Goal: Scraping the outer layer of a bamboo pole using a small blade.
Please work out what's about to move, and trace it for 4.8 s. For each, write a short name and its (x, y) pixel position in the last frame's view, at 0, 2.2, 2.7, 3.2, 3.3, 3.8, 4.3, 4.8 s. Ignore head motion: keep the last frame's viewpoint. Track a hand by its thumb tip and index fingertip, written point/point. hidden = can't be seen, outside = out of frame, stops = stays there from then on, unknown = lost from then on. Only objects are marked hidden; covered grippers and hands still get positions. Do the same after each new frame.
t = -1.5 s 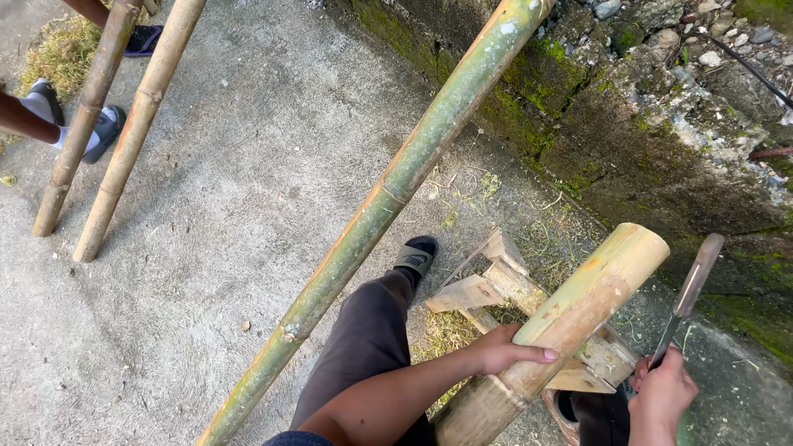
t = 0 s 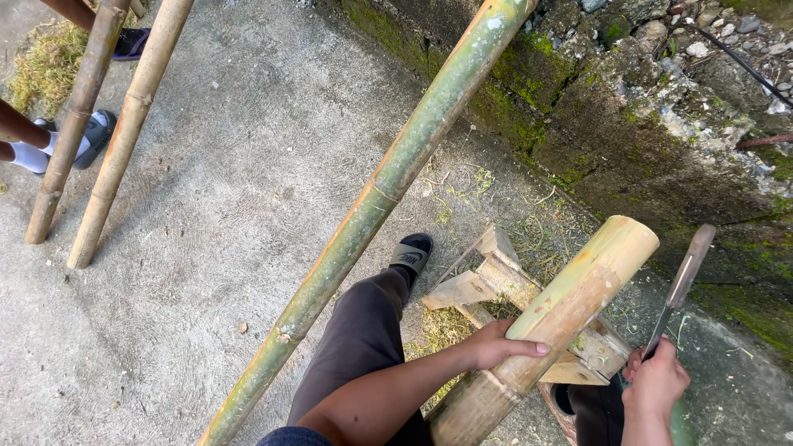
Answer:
knife with wooden handle: (675, 297) (681, 294) (663, 297) (666, 318) (672, 307) (634, 306) (617, 262) (620, 270)
right hand: (663, 336)/(651, 352) (671, 330)/(653, 348) (662, 328)/(643, 343) (661, 354)/(639, 366) (663, 346)/(642, 359) (697, 321)/(691, 354) (668, 262)/(674, 287) (668, 266)/(672, 288)

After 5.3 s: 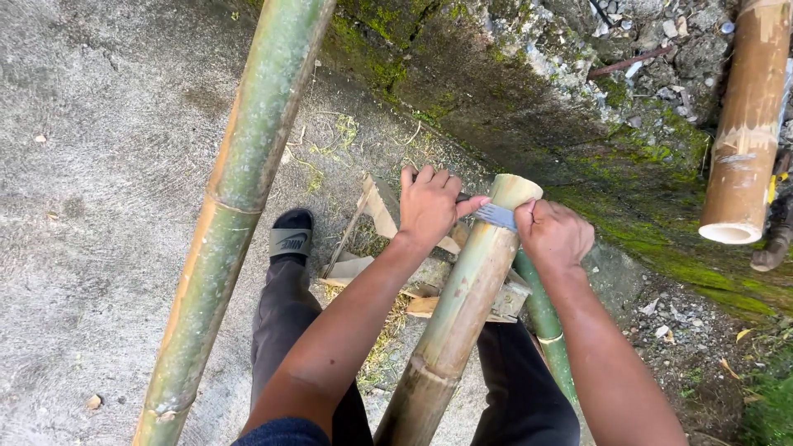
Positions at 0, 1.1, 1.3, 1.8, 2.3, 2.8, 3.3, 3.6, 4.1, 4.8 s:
knife with wooden handle: (492, 213) (486, 225) (484, 226) (480, 227) (479, 230) (477, 236) (475, 236) (475, 237) (472, 245) (459, 268)
left hand: (486, 203)/(454, 196) (483, 214)/(448, 207) (481, 215)/(446, 209) (479, 217)/(443, 212) (475, 221)/(439, 215) (473, 227)/(438, 218) (470, 227)/(435, 221) (468, 229)/(434, 222) (465, 235)/(433, 227) (452, 259)/(423, 249)
right hand: (530, 200)/(536, 219) (525, 213)/(529, 232) (523, 214)/(527, 231) (521, 215)/(525, 232) (515, 219)/(519, 233) (512, 225)/(517, 240) (510, 228)/(515, 241) (509, 229)/(514, 242) (506, 235)/(511, 247) (491, 262)/(498, 273)

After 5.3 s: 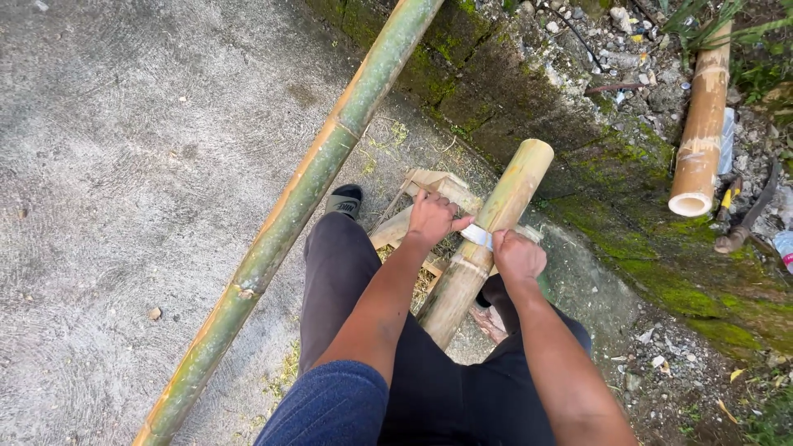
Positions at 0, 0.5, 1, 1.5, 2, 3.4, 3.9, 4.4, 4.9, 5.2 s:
knife with wooden handle: (476, 234) (474, 244) (473, 248) (466, 256) (465, 272) (516, 167) (511, 178) (511, 181) (508, 186) (504, 189)
left hand: (472, 222)/(448, 217) (471, 232)/(446, 227) (471, 236)/(445, 230) (463, 244)/(438, 240) (455, 231)/(434, 238) (508, 146)/(490, 166) (505, 157)/(486, 175) (503, 159)/(483, 181) (499, 164)/(480, 184) (497, 169)/(476, 187)
right hand: (503, 229)/(506, 244) (501, 239)/(503, 253) (501, 243)/(503, 256) (490, 254)/(494, 267) (485, 279)/(504, 284) (543, 154)/(546, 168) (538, 165)/(542, 180) (536, 169)/(539, 186) (532, 173)/(535, 189) (530, 178)/(533, 194)

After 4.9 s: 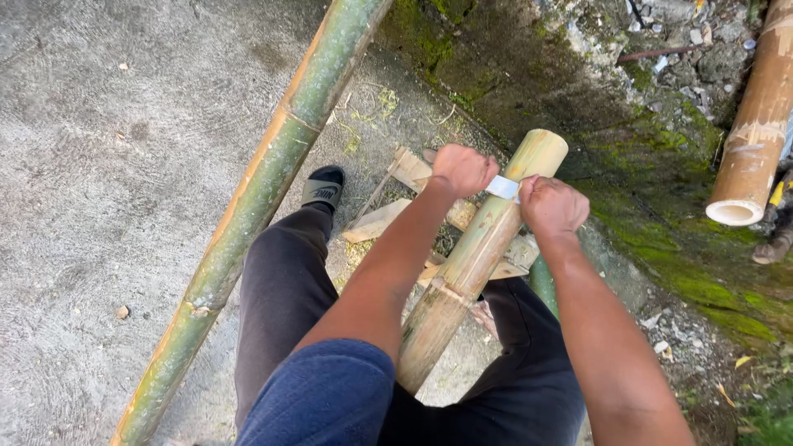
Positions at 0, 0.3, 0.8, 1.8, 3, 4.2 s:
knife with wooden handle: (501, 187) (496, 190) (494, 194) (493, 197) (470, 229) (459, 249)
left hand: (492, 158)/(467, 182) (488, 165)/(463, 185) (486, 168)/(462, 191) (485, 171)/(461, 193) (462, 206)/(441, 220) (453, 222)/(433, 234)
right hand: (532, 172)/(534, 191) (528, 180)/(531, 198) (524, 183)/(528, 199) (522, 185)/(528, 202) (498, 221)/(502, 236) (487, 243)/(489, 256)

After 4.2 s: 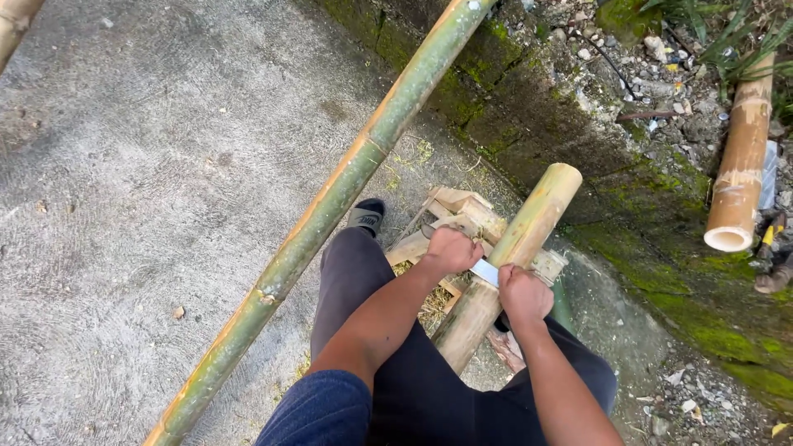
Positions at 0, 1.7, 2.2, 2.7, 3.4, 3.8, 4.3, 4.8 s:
knife with wooden handle: (484, 270) (486, 233) (491, 238) (504, 227) (532, 255) (526, 256) (538, 185) (534, 188)
left hand: (479, 246)/(461, 258) (471, 216)/(456, 237) (481, 221)/(468, 243) (494, 233)/(486, 244) (523, 263)/(512, 268) (534, 235)/(504, 250) (545, 161)/(520, 181) (535, 167)/(516, 185)
right hand: (510, 264)/(512, 278) (618, 323)/(637, 333) unknown

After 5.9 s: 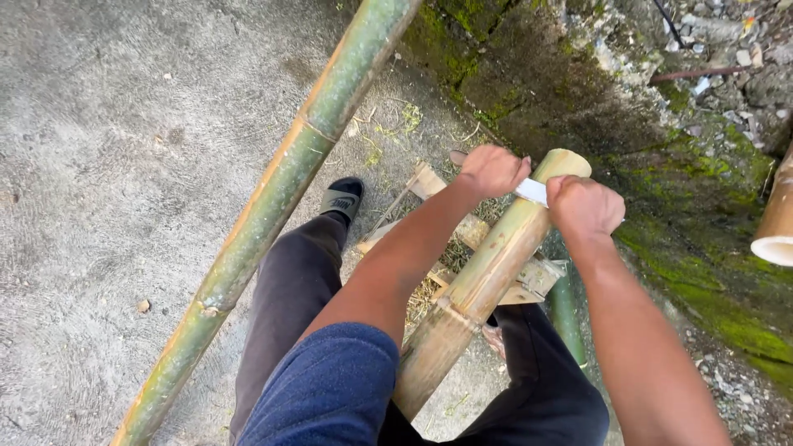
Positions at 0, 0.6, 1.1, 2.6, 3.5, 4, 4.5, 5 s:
knife with wooden handle: (529, 190) (516, 209) (511, 216) (485, 261) (461, 289) (502, 254) (489, 233) (489, 237)
left hand: (530, 162)/(502, 184) (516, 183)/(486, 203) (511, 188)/(483, 206) (481, 232)/(455, 248) (464, 265)/(428, 273) (476, 256)/(440, 247) (478, 243)/(442, 246) (479, 247)/(438, 250)
right hand: (562, 173)/(567, 190) (550, 198)/(552, 215) (543, 205)/(547, 221) (514, 251)/(518, 266) (494, 284)/(499, 295) (535, 235)/(551, 253) (513, 195)/(529, 212) (515, 205)/(521, 214)

